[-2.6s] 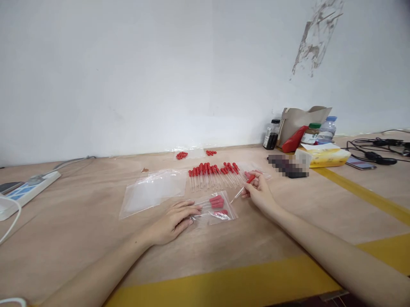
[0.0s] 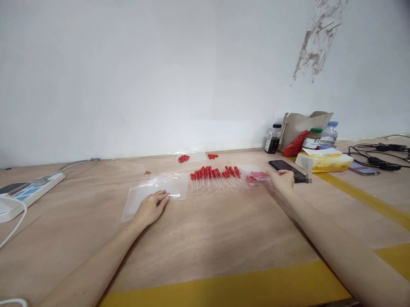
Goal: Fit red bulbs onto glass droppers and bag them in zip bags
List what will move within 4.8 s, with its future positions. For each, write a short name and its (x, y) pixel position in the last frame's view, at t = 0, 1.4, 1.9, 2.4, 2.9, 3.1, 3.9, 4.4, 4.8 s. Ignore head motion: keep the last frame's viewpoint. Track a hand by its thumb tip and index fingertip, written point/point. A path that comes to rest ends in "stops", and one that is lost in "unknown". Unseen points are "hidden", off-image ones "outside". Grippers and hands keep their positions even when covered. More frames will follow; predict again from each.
clear zip bag: (171, 187) (208, 215) (212, 214) stops
glass dropper with red bulb: hidden (239, 192) (235, 195) (216, 213) (213, 217) stops
glass dropper with red bulb: hidden hidden hidden hidden (226, 181) (226, 181) (241, 195) (216, 216) (216, 215)
left hand: (169, 197)/(170, 195) (197, 229)/(203, 216) (198, 227)/(205, 209) (201, 228)/(207, 209) (195, 222)/(202, 213) (193, 227)/(202, 219) (193, 226)/(196, 224) (193, 226)/(201, 214) (193, 226)/(203, 218)

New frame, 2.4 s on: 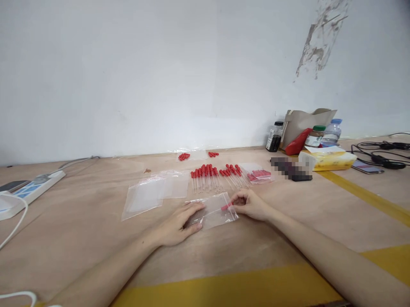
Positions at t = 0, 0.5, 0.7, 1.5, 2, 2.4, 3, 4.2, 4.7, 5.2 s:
glass dropper with red bulb: hidden (226, 179) (227, 179) (242, 193) (216, 214) (217, 213) (217, 213) hidden hidden hidden
glass dropper with red bulb: hidden hidden hidden (230, 179) (230, 179) (230, 178) (237, 182) (211, 208) stops
left hand: (201, 226)/(207, 207) (196, 220)/(203, 211) (193, 225)/(202, 217) (193, 224)/(197, 222) (194, 224)/(202, 212) (193, 224)/(203, 216) (194, 224)/(203, 217) (194, 224)/(203, 212) (194, 225)/(202, 217) (194, 225)/(202, 217)
right hand: (229, 210)/(230, 206) (235, 181)/(235, 181) (224, 175)/(225, 173) (242, 189)/(249, 183) (231, 210)/(227, 206) (234, 180)/(232, 180) (234, 178)/(234, 166) (236, 196)/(233, 196) (232, 175)/(233, 175) (228, 171)/(231, 171)

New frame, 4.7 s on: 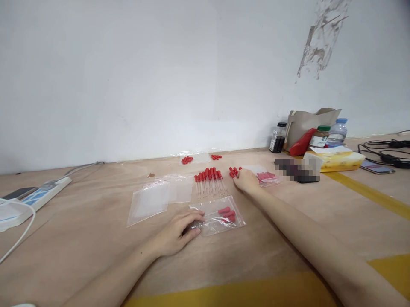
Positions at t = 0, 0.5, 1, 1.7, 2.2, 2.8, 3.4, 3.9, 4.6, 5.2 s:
glass dropper with red bulb: (236, 177) (233, 170) (247, 192) (218, 210) (215, 209) (215, 209) hidden hidden hidden hidden
glass dropper with red bulb: hidden hidden hidden hidden (237, 182) (237, 182) (235, 180) (245, 193) (228, 204) (219, 208)
right hand: (236, 178)/(237, 177) (232, 174)/(235, 174) (243, 189)/(255, 182) (231, 203)/(230, 201) (233, 209)/(234, 207) (243, 187)/(242, 188) (233, 178)/(233, 168) (244, 190)/(248, 180) (235, 201)/(233, 198) (231, 203)/(235, 208)

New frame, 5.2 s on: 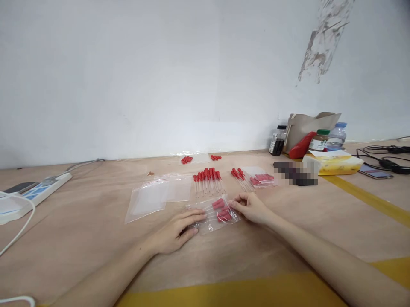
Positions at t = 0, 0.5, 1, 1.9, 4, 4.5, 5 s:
clear zip bag: (215, 213) (216, 214) (226, 214) (253, 176) stops
clear zip bag: (176, 188) (176, 188) (176, 188) (175, 188) (176, 223) (212, 223) (213, 216)
left hand: (196, 230)/(209, 218) (197, 231)/(210, 222) (192, 221)/(201, 211) (180, 206)/(182, 197) (176, 230)/(180, 236) (198, 245)/(209, 226) (200, 231)/(210, 220)
right hand: (229, 203)/(232, 208) (227, 203)/(230, 201) (235, 196)/(235, 197) (257, 174)/(263, 175) (241, 175)/(243, 173) (238, 174)/(238, 174) (239, 162)/(238, 161)

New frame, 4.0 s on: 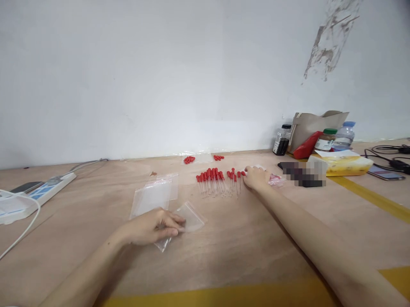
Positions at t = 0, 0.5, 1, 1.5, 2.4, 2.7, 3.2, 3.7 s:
clear zip bag: (181, 225) (217, 225) (217, 218) (219, 218) (220, 217) (222, 216) stops
glass dropper with red bulb: (244, 180) (244, 177) (246, 174) (255, 194) (251, 196) (238, 209) (237, 209) (233, 210)
left hand: (180, 232)/(184, 237) (202, 247)/(213, 227) (204, 233)/(214, 221) (201, 226)/(210, 217) (200, 227)/(208, 215) (203, 226)/(208, 210) (205, 228)/(212, 214) (206, 227)/(213, 213)
right hand: (245, 175)/(247, 173) (242, 175)/(242, 174) (243, 162)/(241, 161) (261, 182)/(265, 184) (256, 186)/(261, 187) (246, 208)/(248, 203) stops

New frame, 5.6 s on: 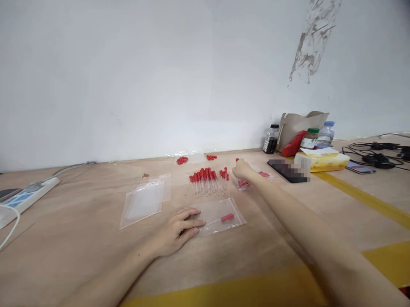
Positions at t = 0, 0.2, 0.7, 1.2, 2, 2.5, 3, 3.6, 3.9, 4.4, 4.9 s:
glass dropper with red bulb: (238, 171) (248, 185) (235, 201) (221, 217) (220, 222) stops
glass dropper with red bulb: hidden hidden (226, 177) (226, 177) (226, 177) (229, 172) (247, 196) (224, 212) (218, 217) stops
left hand: (196, 230)/(206, 224) (197, 230)/(207, 224) (197, 230)/(205, 214) (198, 230)/(206, 215) (197, 232)/(206, 221) (197, 233)/(205, 221) (197, 231)/(206, 221) (198, 231)/(204, 213) (197, 231)/(205, 214) (197, 231)/(205, 217) (197, 232)/(206, 220)
right hand: (232, 171)/(233, 166) (246, 179)/(249, 168) (240, 198)/(245, 195) (235, 219)/(232, 214) (233, 175)/(233, 176) (227, 160)/(229, 164) (253, 182)/(256, 182) (234, 212)/(235, 210) (235, 217)/(228, 216) (236, 208)/(235, 208) (227, 183)/(230, 173)

